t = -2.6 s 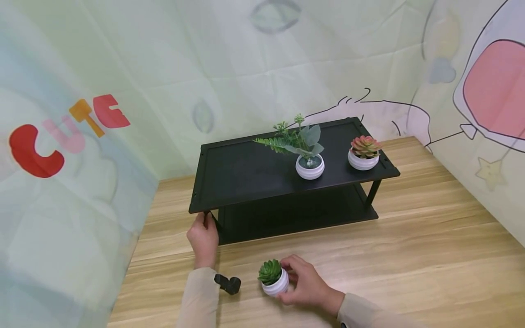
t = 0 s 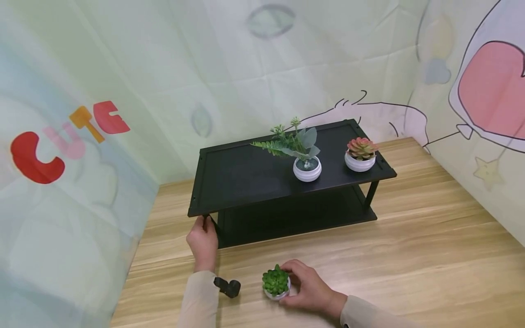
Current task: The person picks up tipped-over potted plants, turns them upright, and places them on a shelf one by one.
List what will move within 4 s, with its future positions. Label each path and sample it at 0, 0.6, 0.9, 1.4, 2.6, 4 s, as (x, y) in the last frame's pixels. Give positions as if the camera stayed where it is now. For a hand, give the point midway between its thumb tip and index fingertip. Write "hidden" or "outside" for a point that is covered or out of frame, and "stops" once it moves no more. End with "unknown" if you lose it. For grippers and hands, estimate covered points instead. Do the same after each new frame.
green succulent in white pot: (276, 283) (272, 263) (268, 246) (263, 223) (245, 180) (245, 176)
right hand: (270, 283) (267, 263) (262, 248) (258, 223) (239, 182) (238, 177)

